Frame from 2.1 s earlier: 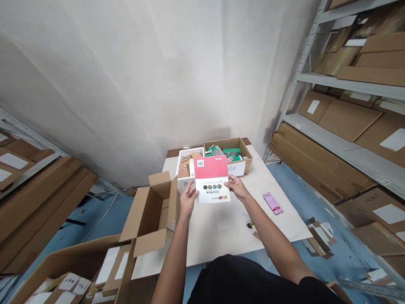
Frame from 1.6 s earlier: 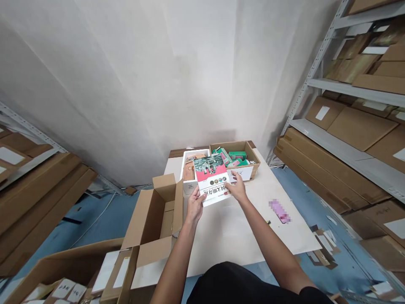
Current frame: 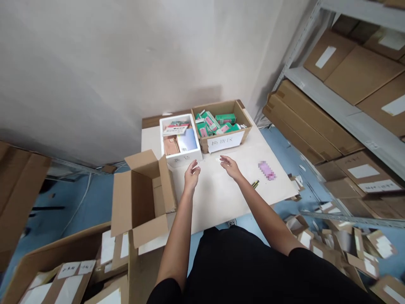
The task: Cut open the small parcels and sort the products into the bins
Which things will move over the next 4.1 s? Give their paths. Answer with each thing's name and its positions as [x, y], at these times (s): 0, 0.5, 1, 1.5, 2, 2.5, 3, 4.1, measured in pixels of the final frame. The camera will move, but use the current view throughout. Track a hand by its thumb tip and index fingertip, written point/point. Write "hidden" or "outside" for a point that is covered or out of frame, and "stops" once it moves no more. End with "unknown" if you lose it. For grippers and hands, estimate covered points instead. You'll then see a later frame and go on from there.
clear plastic wrap: [220, 182] [220, 182] [219, 198] [208, 184] [160, 197] [180, 198] [284, 193] hidden
open cardboard box with flaps: [144, 196] [144, 196] [144, 196] [144, 196] [154, 196] [175, 194] [305, 194] outside
left hand: [200, 169]/[196, 162] [228, 204]/[226, 193] [220, 225]/[217, 211] [192, 217]/[196, 206] [159, 232]/[156, 224] [171, 234]/[175, 230] [276, 223]/[274, 221] outside
right hand: [222, 165]/[220, 157] [243, 193]/[239, 190] [225, 207]/[223, 200] [211, 191]/[212, 184] [155, 217]/[150, 212] [197, 224]/[197, 215] [304, 236]/[304, 230] outside

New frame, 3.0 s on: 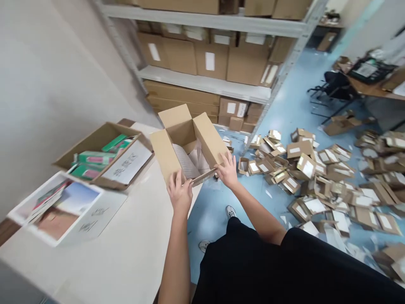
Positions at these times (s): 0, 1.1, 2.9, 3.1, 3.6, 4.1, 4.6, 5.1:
open cardboard box with flaps: [189, 149] [325, 137] hidden hidden hidden hidden hidden hidden
left hand: [192, 183]/[193, 182] [276, 140]/[281, 133] unknown
right hand: [216, 171]/[214, 168] [297, 144]/[301, 135] outside outside outside outside outside [97, 303]/[92, 301]

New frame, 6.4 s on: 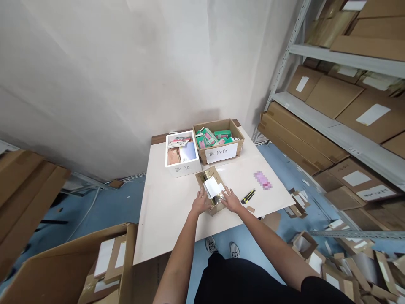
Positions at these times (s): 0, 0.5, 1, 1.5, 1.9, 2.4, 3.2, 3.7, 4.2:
yellow and black utility knife: [248, 197] [248, 197] [249, 195] [209, 170] [208, 175] [226, 194] [227, 177] [231, 181] hidden
left hand: [212, 206]/[207, 190] [212, 210]/[209, 192] [215, 210]/[211, 193] [222, 207]/[214, 191] [222, 207]/[214, 191] [221, 205]/[212, 188] [227, 207]/[223, 199] [210, 194]/[204, 186] [209, 195]/[205, 187]
right hand: [222, 200]/[222, 189] [245, 191]/[248, 185] [245, 194]/[249, 193] [212, 174]/[211, 166] [210, 182]/[207, 173] [230, 203]/[226, 195] [223, 187]/[228, 172] [233, 184]/[231, 177] unknown

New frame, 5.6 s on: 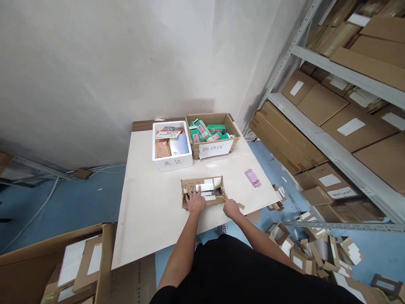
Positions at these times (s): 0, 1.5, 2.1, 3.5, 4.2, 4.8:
small taped cardboard parcel: [203, 192] [205, 184] [206, 190] [207, 190] [223, 190] [197, 186]
yellow and black utility knife: [225, 197] [226, 170] [226, 179] [232, 184] [237, 183] [217, 186]
left hand: [202, 196]/[199, 184] [206, 201]/[204, 191] [217, 196]/[209, 187] [219, 194]/[213, 184] [212, 196]/[208, 187] [175, 205]/[172, 201]
right hand: [226, 205]/[224, 194] [220, 179]/[226, 167] [230, 184]/[225, 177] [228, 188]/[233, 180] [237, 179]/[235, 183] [215, 182]/[215, 186]

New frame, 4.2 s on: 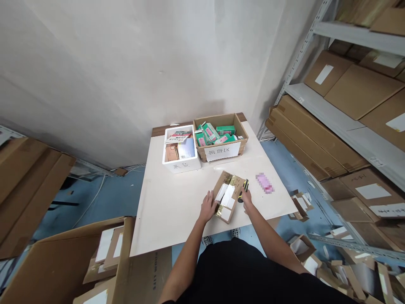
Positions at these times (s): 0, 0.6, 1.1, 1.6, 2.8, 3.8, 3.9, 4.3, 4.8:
small taped cardboard parcel: [227, 196] [201, 191] [200, 192] [192, 195] [196, 193] [198, 193] stops
yellow and black utility knife: [244, 190] [221, 192] [214, 197] [206, 193] [208, 201] [221, 175] [219, 180] [218, 186] [220, 194]
left hand: [215, 201]/[212, 192] [181, 208]/[179, 203] [192, 202]/[190, 196] [182, 201]/[178, 196] [194, 200]/[184, 187] [198, 208]/[197, 197] [200, 206]/[197, 195] stops
right hand: [243, 185]/[241, 189] [218, 188]/[219, 191] [211, 193]/[212, 196] [201, 191]/[204, 192] [212, 209]/[208, 202] [221, 179]/[222, 171] [220, 185]/[219, 177] [219, 194]/[217, 185] [223, 203]/[221, 196]

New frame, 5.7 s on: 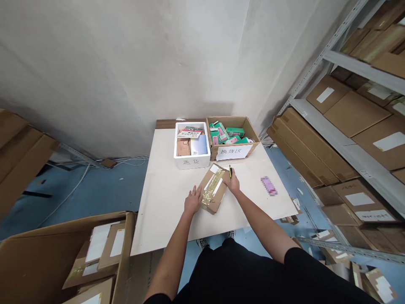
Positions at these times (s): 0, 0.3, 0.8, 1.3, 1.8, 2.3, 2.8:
yellow and black utility knife: [230, 172] [225, 190] [233, 179] [234, 172] [234, 189] [233, 191] [239, 200]
left hand: [201, 195]/[201, 187] [200, 200]/[198, 191] [202, 203]/[207, 189] [215, 205]/[211, 195] [221, 204]/[216, 192] stops
right hand: [225, 180]/[233, 168] [219, 198]/[228, 185] [226, 186]/[233, 178] [231, 175]/[235, 170] [237, 194]/[234, 188] [238, 201]/[234, 192] [243, 206]/[240, 198]

